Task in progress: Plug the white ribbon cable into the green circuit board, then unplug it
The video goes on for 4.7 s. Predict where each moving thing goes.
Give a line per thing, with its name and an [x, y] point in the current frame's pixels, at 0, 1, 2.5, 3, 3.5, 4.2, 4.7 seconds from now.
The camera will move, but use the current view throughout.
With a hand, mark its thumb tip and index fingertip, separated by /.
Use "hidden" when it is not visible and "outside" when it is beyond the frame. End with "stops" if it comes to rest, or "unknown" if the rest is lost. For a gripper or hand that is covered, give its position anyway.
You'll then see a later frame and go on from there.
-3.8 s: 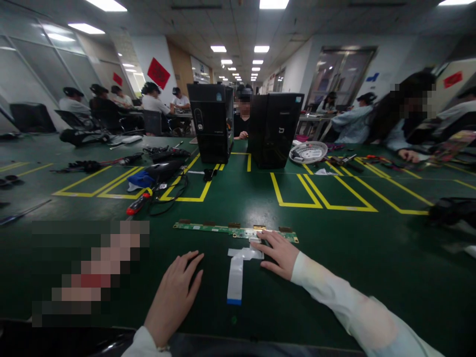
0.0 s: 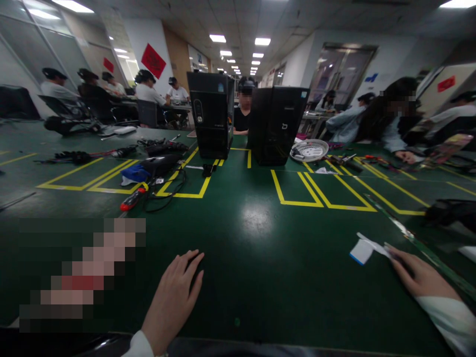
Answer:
white ribbon cable: [367, 246] [214, 274] [217, 279] stops
long green circuit board: [402, 229] [402, 229] [395, 231] [387, 245] [358, 237] [255, 229] [235, 224]
right hand: [392, 260]/[386, 251] [241, 278]/[231, 253] [383, 234]/[399, 238] [406, 251]/[408, 244] [395, 247]/[401, 246] [276, 244]/[284, 230] [259, 240]/[259, 226]

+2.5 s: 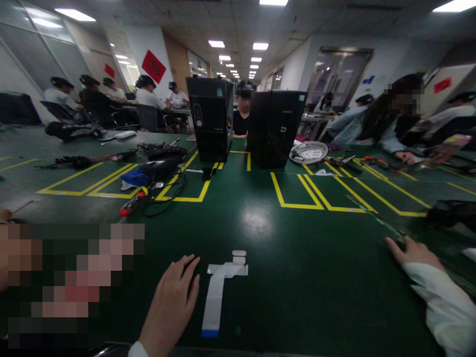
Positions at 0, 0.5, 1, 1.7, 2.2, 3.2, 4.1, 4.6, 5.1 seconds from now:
white ribbon cable: [217, 285] [217, 285] [217, 285] [217, 285] [217, 285] [237, 267] [233, 261] stops
long green circuit board: [396, 233] [389, 247] [360, 239] [256, 232] [235, 228] stops
left hand: [197, 278]/[199, 259] [198, 277]/[198, 259] [197, 278]/[198, 259] [198, 277]/[198, 258] [198, 277]/[199, 258] [238, 282]/[245, 264] [265, 271]/[262, 251] stops
right hand: [384, 236]/[401, 240] [408, 254]/[410, 246] [397, 249]/[404, 248] [277, 248]/[285, 233] [259, 244]/[259, 230] [267, 252]/[259, 234] [269, 255]/[260, 238] stops

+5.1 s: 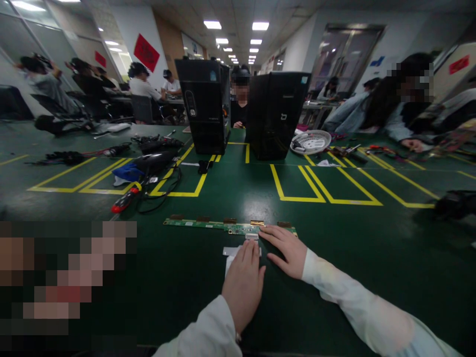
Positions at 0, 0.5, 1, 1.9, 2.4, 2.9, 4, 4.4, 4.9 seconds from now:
white ribbon cable: [230, 258] [230, 257] [230, 257] [235, 267] [234, 267] [254, 266] [376, 239] [387, 227] [391, 238]
long green circuit board: [230, 227] [230, 227] [230, 227] [229, 228] [228, 228] [251, 229] [393, 230] [406, 222] [410, 225]
left hand: [261, 265]/[259, 245] [260, 265]/[259, 245] [264, 265]/[261, 244] [190, 291]/[193, 264] stops

